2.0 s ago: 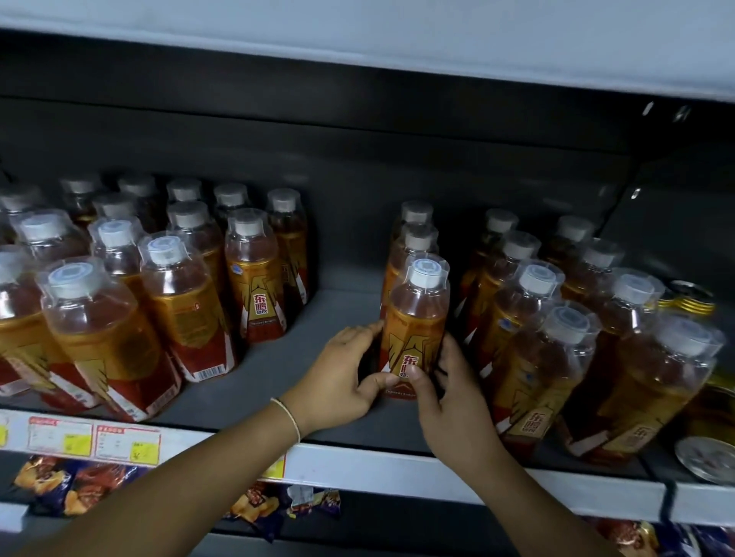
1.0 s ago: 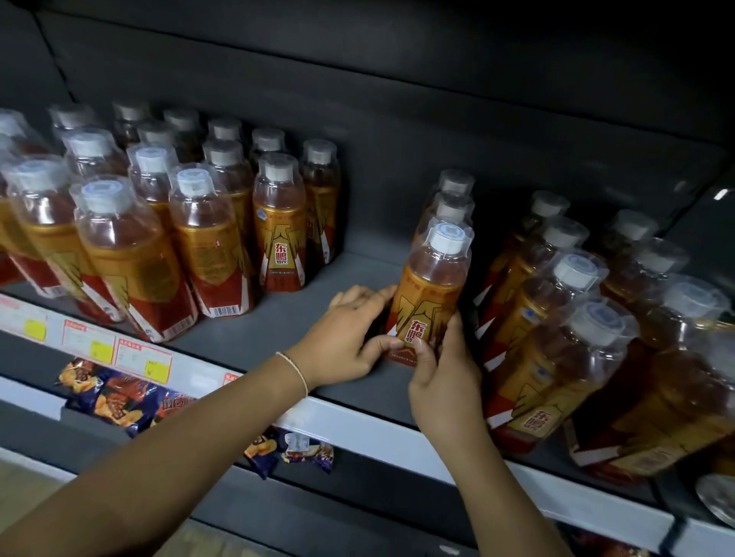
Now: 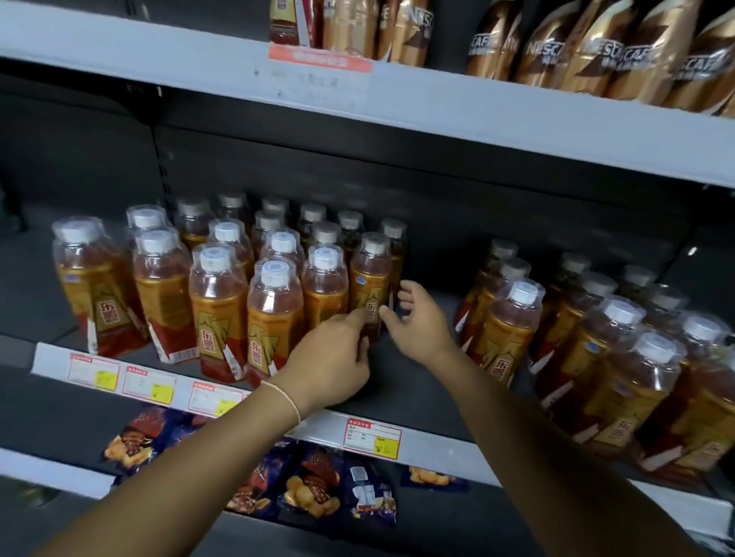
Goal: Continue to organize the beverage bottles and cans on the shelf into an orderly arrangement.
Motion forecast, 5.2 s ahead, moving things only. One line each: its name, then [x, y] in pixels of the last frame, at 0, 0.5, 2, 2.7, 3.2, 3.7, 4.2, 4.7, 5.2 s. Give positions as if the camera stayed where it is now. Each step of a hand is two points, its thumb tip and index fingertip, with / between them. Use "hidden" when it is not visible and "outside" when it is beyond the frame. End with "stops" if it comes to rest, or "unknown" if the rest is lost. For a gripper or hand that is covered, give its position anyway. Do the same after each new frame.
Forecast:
amber energy drink bottle: [505, 333] [505, 333] [505, 333] [505, 333] [505, 333] [505, 333] [514, 318] [505, 317] [521, 323]
amber energy drink bottle: [370, 285] [375, 290] [504, 377] [510, 377] [516, 380] [509, 377] [508, 380] [512, 380] [522, 385]
amber energy drink bottle: [494, 293] [494, 293] [494, 293] [494, 293] [494, 293] [494, 293] [500, 285] [496, 285] [514, 290]
amber energy drink bottle: [487, 271] [487, 271] [487, 271] [487, 271] [487, 271] [487, 271] [498, 259] [494, 259] [512, 264]
left hand: [366, 336]/[371, 306] [353, 358]/[358, 327] [486, 427]/[480, 388] [493, 417]/[484, 380] [492, 417]/[483, 368] [449, 298]/[441, 302] [469, 296]/[512, 319] [467, 310]/[493, 317] [495, 312]/[493, 330]
right hand: [379, 310]/[398, 285] [360, 302]/[381, 279] [510, 428]/[514, 388] [502, 421]/[514, 384] [510, 426]/[517, 393] [495, 430]/[524, 390] [486, 419]/[532, 377] [486, 420]/[533, 379] [489, 446]/[539, 412]

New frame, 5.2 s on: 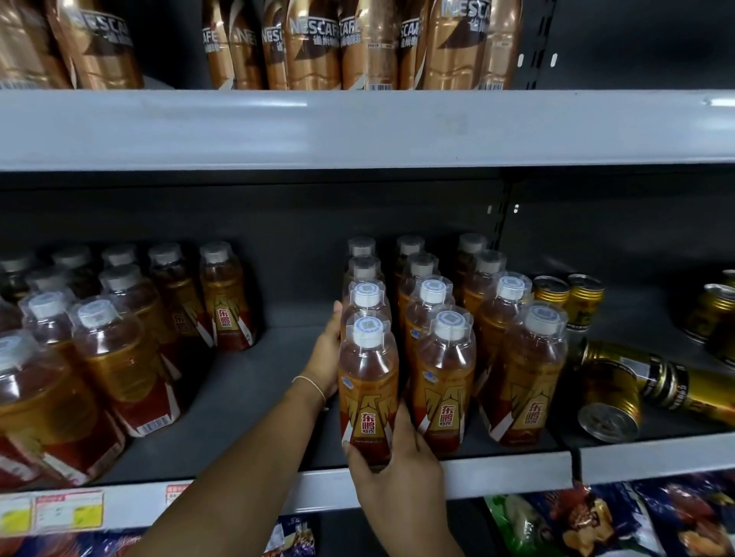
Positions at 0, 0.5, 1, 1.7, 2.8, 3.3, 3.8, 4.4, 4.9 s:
left hand: [343, 315]/[356, 331] [325, 319]/[372, 327] [335, 344]/[372, 346] [353, 365]/[356, 344] [409, 398]/[359, 349] [412, 401]/[363, 348] [414, 407]/[364, 357] [407, 441]/[385, 410] [499, 492]/[481, 432]
right hand: [340, 466]/[392, 411] [350, 452]/[397, 408] [363, 463]/[400, 427] [432, 440]/[464, 411] [426, 433]/[468, 384] [425, 433]/[475, 378] [433, 436]/[473, 377] [433, 445]/[478, 377] [507, 497]/[514, 425]

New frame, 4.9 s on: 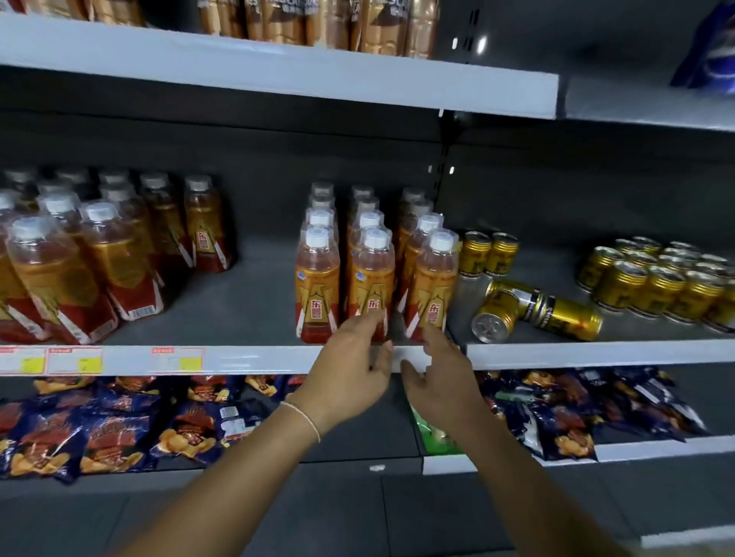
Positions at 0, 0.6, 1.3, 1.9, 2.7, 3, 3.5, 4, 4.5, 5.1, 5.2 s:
small gold drink can: [496, 318] [510, 307] [497, 307] [498, 283] [481, 278] [474, 275] stops
small gold drink can: [514, 299] [514, 299] [513, 288] [521, 281] hidden hidden [524, 284] [521, 283] [523, 276] [536, 265] [536, 263]
left hand: [389, 341]/[385, 310] [524, 317]/[501, 290] [511, 322]/[485, 292] [517, 290]/[489, 262] [501, 279]/[474, 259] [486, 286]/[460, 255] [509, 292]/[504, 282] [505, 299]/[503, 295] [517, 281]/[509, 295] [528, 253]/[517, 248] [532, 256]/[515, 245]
right hand: [402, 359]/[416, 316] [547, 308]/[542, 280] [523, 302]/[508, 279] [520, 293]/[513, 274] [493, 296]/[472, 253] [481, 291]/[467, 248] [516, 254]/[511, 242] [518, 303]/[510, 292] [522, 279]/[517, 280] [540, 282]/[521, 262] [536, 281]/[518, 257]

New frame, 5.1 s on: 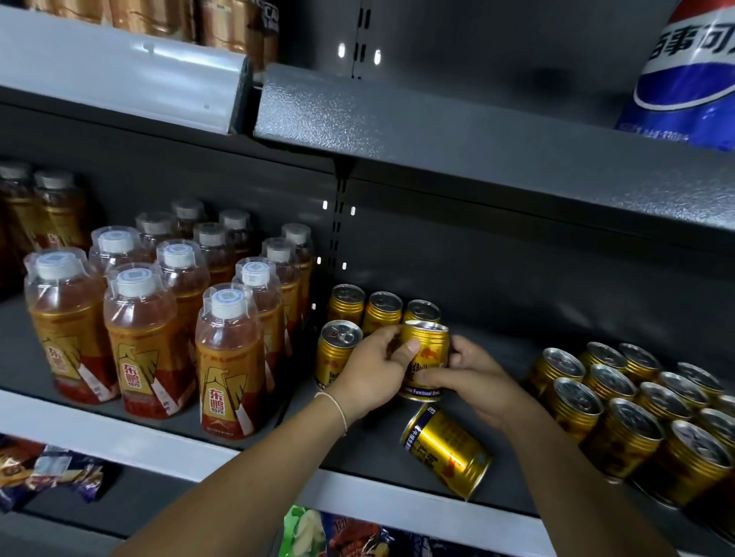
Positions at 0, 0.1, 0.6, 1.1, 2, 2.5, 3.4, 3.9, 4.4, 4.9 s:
small gold drink can: [338, 353] [338, 353] [338, 353] [338, 353] [338, 353] [338, 353] [333, 349] [328, 332] [332, 332] [319, 339]
small gold drink can: [423, 359] [425, 355] [411, 360] stops
small gold drink can: [447, 451] [447, 451] [447, 451] [446, 448] [445, 404] [427, 397] stops
left hand: [415, 340]/[413, 327] [420, 344]/[412, 322] [377, 383]/[389, 358] [409, 422]/[441, 386] [460, 439]/[434, 401] [372, 398]/[372, 367] [323, 422]/[323, 355] [327, 414]/[319, 348] [322, 411]/[319, 351] [320, 418]/[329, 387]
right hand: [415, 385]/[417, 348] [413, 383]/[416, 340] [393, 388]/[408, 349] [431, 377]/[441, 358] [453, 395]/[467, 368] [411, 398]/[428, 353] [325, 358]/[348, 322] [321, 341]/[346, 314] [322, 339]/[350, 313] [387, 310]/[398, 304]

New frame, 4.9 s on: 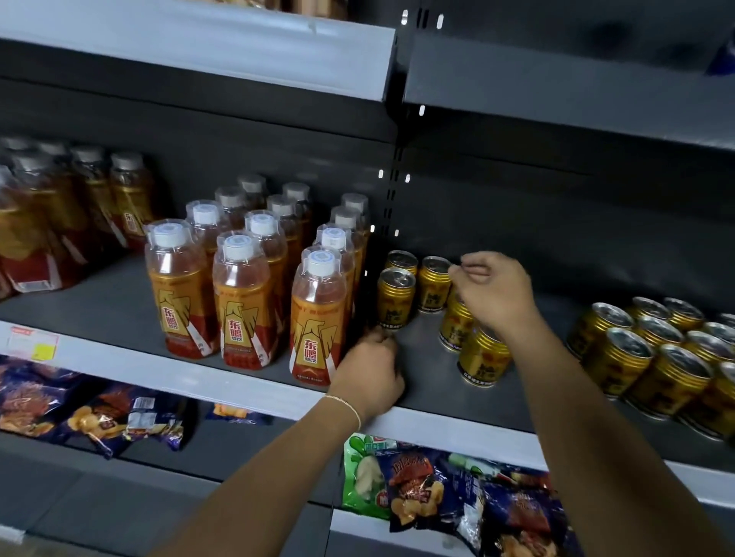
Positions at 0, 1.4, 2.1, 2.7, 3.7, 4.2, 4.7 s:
small gold drink can: [458, 322] [460, 321] [407, 331] [397, 325] [393, 318] stops
small gold drink can: [485, 356] [485, 356] [485, 356] [485, 356] [485, 356] [489, 350] [419, 362]
left hand: [392, 367]/[395, 342] [409, 358]/[409, 324] [387, 372]/[370, 321] [376, 374]/[369, 322] [381, 375]/[377, 320] [446, 379]/[450, 335] [379, 382]/[394, 344]
right hand: [450, 269]/[458, 264] [447, 305]/[465, 300] [389, 327]/[408, 287] [394, 353]/[401, 328] [428, 328]/[438, 308] [473, 359]/[491, 332] [409, 385]/[429, 342]

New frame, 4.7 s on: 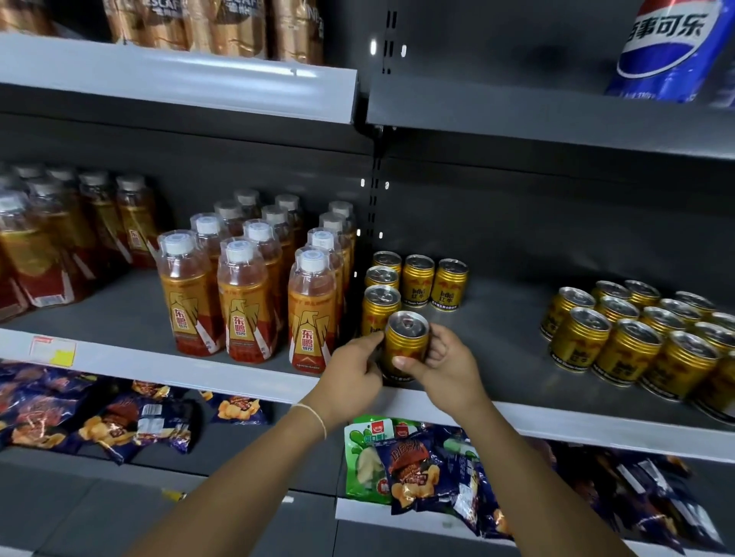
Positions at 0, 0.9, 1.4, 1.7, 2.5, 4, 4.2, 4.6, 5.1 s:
small gold drink can: [404, 346] [374, 342] [375, 343] [374, 343] [382, 347] stops
small gold drink can: [579, 339] [579, 339] [579, 339] [579, 339] [571, 340] [443, 324] [424, 309] [417, 303] [421, 302]
left hand: [369, 365]/[381, 332] [347, 380]/[355, 331] [347, 380]/[354, 333] [353, 380]/[355, 333] [509, 343]/[511, 313] [435, 293]/[434, 265] [417, 294]/[406, 264] [412, 302]/[400, 271] [412, 304]/[400, 271]
right hand: [397, 366]/[413, 328] [379, 369]/[389, 334] [383, 369]/[389, 336] [381, 368]/[387, 335] [560, 305]/[562, 294] [440, 341]/[450, 306] [417, 321]/[424, 292] [400, 313]/[422, 284] [421, 297]/[417, 297]

